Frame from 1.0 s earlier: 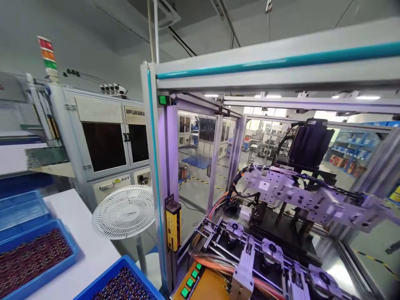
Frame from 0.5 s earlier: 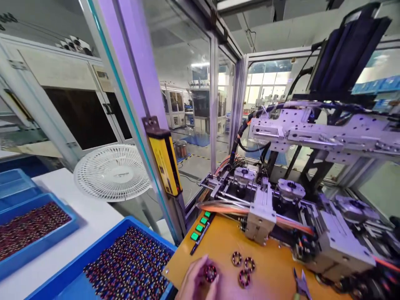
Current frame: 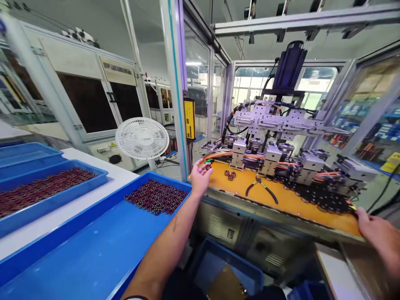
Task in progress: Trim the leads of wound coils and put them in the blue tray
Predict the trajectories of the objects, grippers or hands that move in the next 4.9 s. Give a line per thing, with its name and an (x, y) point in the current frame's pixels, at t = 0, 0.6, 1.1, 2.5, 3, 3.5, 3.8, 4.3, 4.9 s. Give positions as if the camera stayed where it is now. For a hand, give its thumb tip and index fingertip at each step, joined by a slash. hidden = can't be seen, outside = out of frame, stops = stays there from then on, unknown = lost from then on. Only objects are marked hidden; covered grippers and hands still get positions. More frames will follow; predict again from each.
red wound coil: (206, 167) outside outside outside outside outside outside outside outside
left hand: (214, 168)/(204, 161) outside outside outside outside outside outside outside outside

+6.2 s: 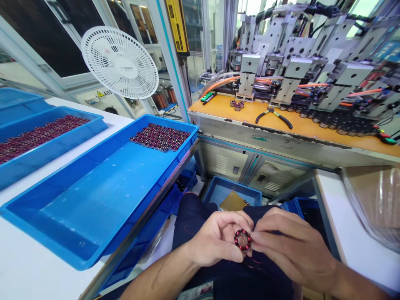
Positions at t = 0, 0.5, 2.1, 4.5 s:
red wound coil: (243, 241) (246, 238) (244, 237) (250, 235)
left hand: (242, 266)/(248, 233) (253, 264)/(253, 231) (243, 271)/(234, 241) (246, 244)/(251, 230)
right hand: (261, 243)/(251, 243) (258, 233)/(253, 237) unknown

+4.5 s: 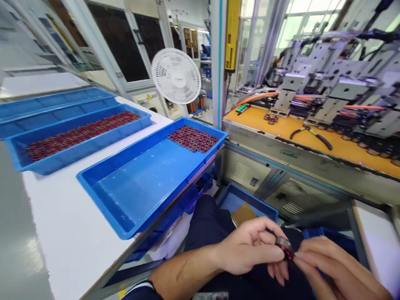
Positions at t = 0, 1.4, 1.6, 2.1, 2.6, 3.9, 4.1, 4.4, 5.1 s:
red wound coil: (284, 248) (293, 234) (294, 231) (289, 235) (281, 230) (240, 195) (242, 199) (252, 207) (263, 217)
green and black wire cutters: (310, 133) (310, 133) (310, 133) (310, 133) (310, 133) (308, 142) (307, 143) (302, 216) (275, 253)
left hand: (282, 255)/(283, 245) (265, 204)/(265, 206) (276, 230)/(276, 213) (293, 247)/(300, 230) (286, 242)/(294, 230) (240, 203)/(246, 199) (243, 206)/(249, 201) (251, 214)/(259, 210) (261, 226)/(273, 220)

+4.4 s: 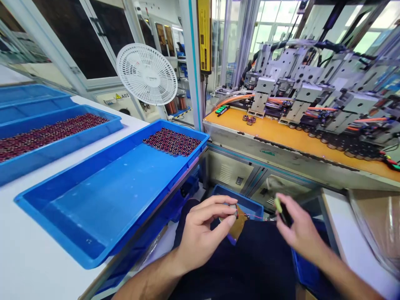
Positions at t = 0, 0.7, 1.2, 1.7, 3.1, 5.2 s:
red wound coil: (234, 211) (245, 220) (246, 218) (247, 219) (239, 221) (171, 156)
green and black wire cutters: (282, 210) (262, 249) (263, 247) (268, 241) (261, 249) hidden
left hand: (234, 218)/(241, 214) (244, 229)/(254, 221) (246, 227)/(255, 222) (247, 229)/(254, 225) (235, 231)/(235, 219) (179, 153)/(176, 148)
right hand: (279, 214)/(274, 194) (265, 277)/(254, 237) (265, 271)/(256, 237) (265, 263)/(257, 231) (267, 290)/(257, 242) unknown

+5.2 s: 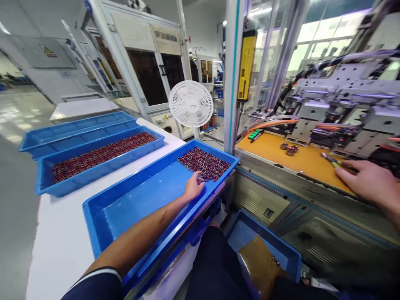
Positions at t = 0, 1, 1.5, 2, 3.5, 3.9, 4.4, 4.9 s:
red wound coil: (290, 152) (283, 173) outside outside outside outside outside outside
green and black wire cutters: hidden (343, 167) (365, 187) stops
left hand: (207, 177)/(205, 171) (293, 179)/(281, 152) outside/(298, 279) outside outside outside outside outside

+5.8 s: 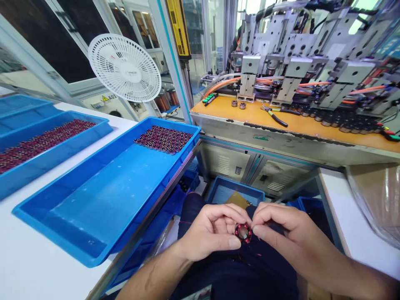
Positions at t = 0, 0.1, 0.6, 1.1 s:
left hand: (242, 249)/(246, 224) (241, 249)/(245, 222) (249, 259)/(252, 230) (242, 263)/(253, 233)
right hand: (251, 226)/(257, 242) (252, 227)/(258, 244) (262, 245)/(266, 254) (260, 244)/(254, 242)

